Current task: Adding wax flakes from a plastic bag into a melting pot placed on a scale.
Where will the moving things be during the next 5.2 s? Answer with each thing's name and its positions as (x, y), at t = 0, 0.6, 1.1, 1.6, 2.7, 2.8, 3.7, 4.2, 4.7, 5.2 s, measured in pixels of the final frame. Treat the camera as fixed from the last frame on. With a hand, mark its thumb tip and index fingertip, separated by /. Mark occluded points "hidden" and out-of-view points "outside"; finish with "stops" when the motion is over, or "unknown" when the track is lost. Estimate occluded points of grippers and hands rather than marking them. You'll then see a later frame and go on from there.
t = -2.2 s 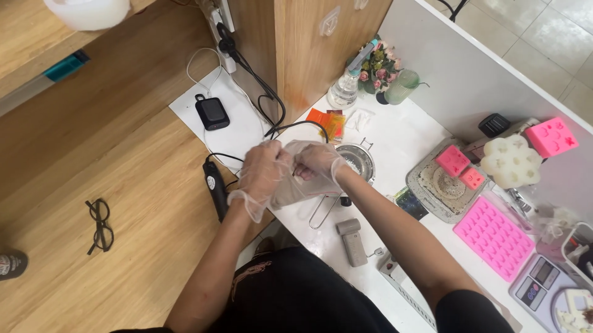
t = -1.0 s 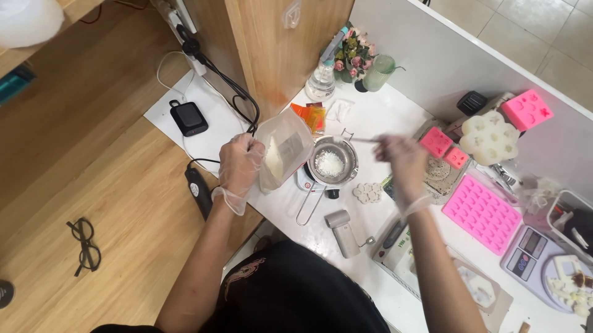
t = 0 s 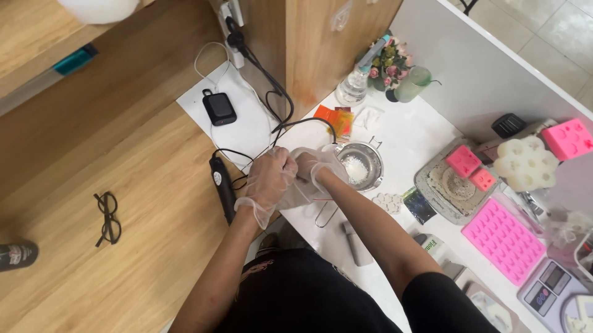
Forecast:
clear zip bag of wax flakes: (298, 183) (309, 158) (297, 170) (312, 156) (313, 161) (311, 161) (303, 161) (286, 156) (296, 149) (305, 177)
long thin gold spoon: (315, 154) (299, 159) (295, 163) (390, 133) (394, 159) (383, 154) (331, 141) (309, 135) (378, 126) (394, 167)
left hand: (294, 162)/(285, 166) (284, 143)/(276, 150) (276, 153)/(267, 160) (294, 145)/(286, 155) (292, 158)/(285, 168) (291, 159)/(283, 168) (288, 194)/(275, 178) (262, 181)/(249, 158) (271, 180)/(262, 163) (281, 201)/(271, 184)
right hand: (285, 158)/(287, 164) (306, 137)/(300, 141) (303, 142)/(301, 147) (426, 124)/(417, 127) (412, 158)/(406, 159) (395, 147)/(386, 149) (294, 137)/(296, 138) (311, 120)/(311, 127) (409, 113)/(402, 116) (405, 168)/(398, 167)

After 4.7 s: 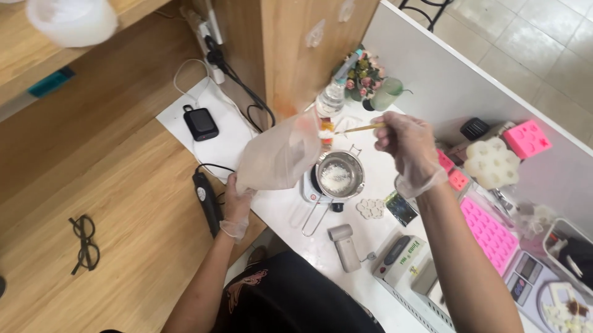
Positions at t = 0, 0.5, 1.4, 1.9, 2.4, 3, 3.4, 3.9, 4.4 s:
clear zip bag of wax flakes: (281, 154) (293, 182) (277, 177) (280, 165) (291, 165) (293, 158) (290, 160) (297, 164) (304, 162)
long thin gold spoon: (357, 129) (375, 168) hidden hidden hidden (360, 148) (378, 172) (345, 156) hidden
left hand: (257, 186)/(248, 169) (268, 207)/(258, 190) (261, 198)/(253, 185) (253, 192)/(243, 162) (261, 186)/(249, 156) (255, 182)/(247, 160) (251, 183)/(243, 161) (256, 184)/(250, 157) (267, 182)/(259, 153)
right hand: (384, 116)/(378, 119) (385, 169)/(379, 169) (297, 168)/(285, 166) (292, 153)/(286, 142) (304, 139)/(303, 134) (385, 134)/(381, 140) (393, 175)/(386, 171) (360, 153)/(351, 151) (309, 152)/(297, 151)

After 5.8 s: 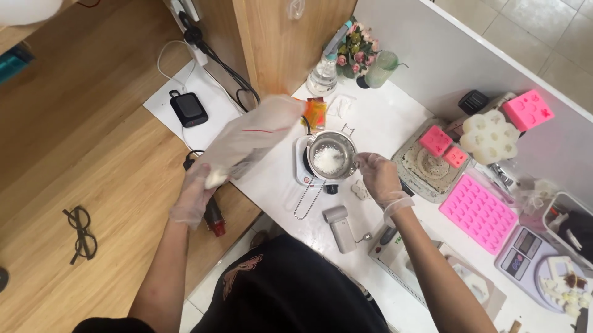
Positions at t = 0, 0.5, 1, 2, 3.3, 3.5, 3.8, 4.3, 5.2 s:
clear zip bag of wax flakes: (250, 139) (134, 150) (105, 140) stops
long thin gold spoon: (354, 164) (340, 162) (336, 165) (333, 167) (335, 170) (326, 171) (341, 160) (337, 170) (341, 163)
left hand: (207, 161)/(205, 153) (114, 187)/(128, 188) (82, 178)/(103, 178) (307, 183)/(302, 190) (286, 185)/(290, 168) stops
right hand: (357, 162)/(360, 170) (346, 167)/(347, 163) (353, 165)/(347, 159) (336, 175)/(333, 171) (343, 177)/(343, 174) (334, 180)/(335, 177) (344, 168)/(346, 163) (349, 175)/(347, 174) (343, 169)/(343, 166)

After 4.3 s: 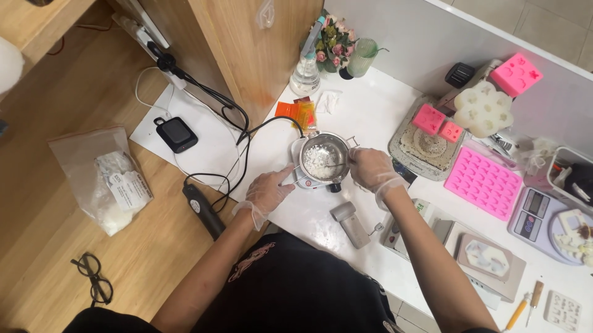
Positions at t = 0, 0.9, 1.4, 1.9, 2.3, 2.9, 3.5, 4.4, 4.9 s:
long thin gold spoon: (339, 164) (342, 156) (342, 155) (332, 150) (341, 147) (333, 160) (338, 162) (344, 159) (344, 147)
right hand: (352, 167)/(350, 166) (345, 162)/(344, 159) (351, 159)/(352, 159) (339, 162)/(337, 156) (352, 150)/(352, 146) (339, 172)/(342, 165) (346, 168)/(344, 164) (352, 164)/(351, 159) (353, 148)/(351, 147)

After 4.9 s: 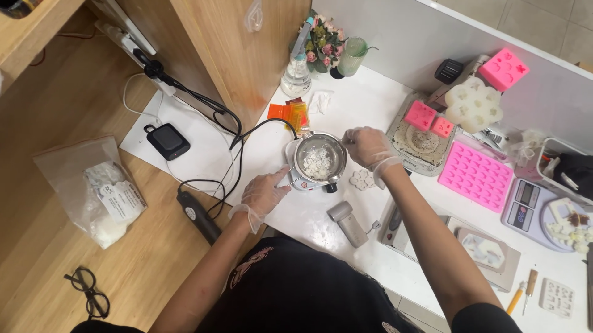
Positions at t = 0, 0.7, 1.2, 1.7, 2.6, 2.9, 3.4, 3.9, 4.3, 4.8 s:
long thin gold spoon: (339, 145) (331, 158) (334, 159) (334, 165) (328, 159) (337, 147) (333, 157) (336, 154) (338, 151) (341, 148)
right hand: (347, 146)/(346, 145) (334, 163)/(336, 161) (341, 166)/(340, 158) (341, 170)/(342, 163) (335, 162)/(334, 160) (347, 152)/(345, 149) (340, 172)/(341, 162) (343, 161)/(342, 158) (344, 156)/(341, 156) (347, 154)/(344, 150)

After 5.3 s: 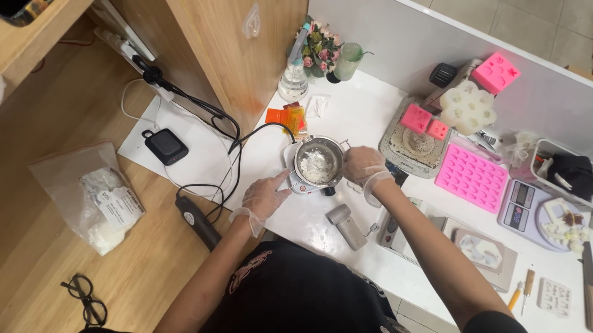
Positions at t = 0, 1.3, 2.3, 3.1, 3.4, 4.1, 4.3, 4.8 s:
long thin gold spoon: (339, 162) (341, 158) (335, 162) (333, 161) (328, 160) (326, 174) (330, 162) (327, 150)
right hand: (345, 167)/(346, 166) (350, 166)/(352, 165) (343, 165)/(342, 163) (341, 166)/(341, 161) (336, 160)/(334, 160) (334, 177)/(331, 177) (336, 170)/(337, 164) (333, 156)/(333, 153)

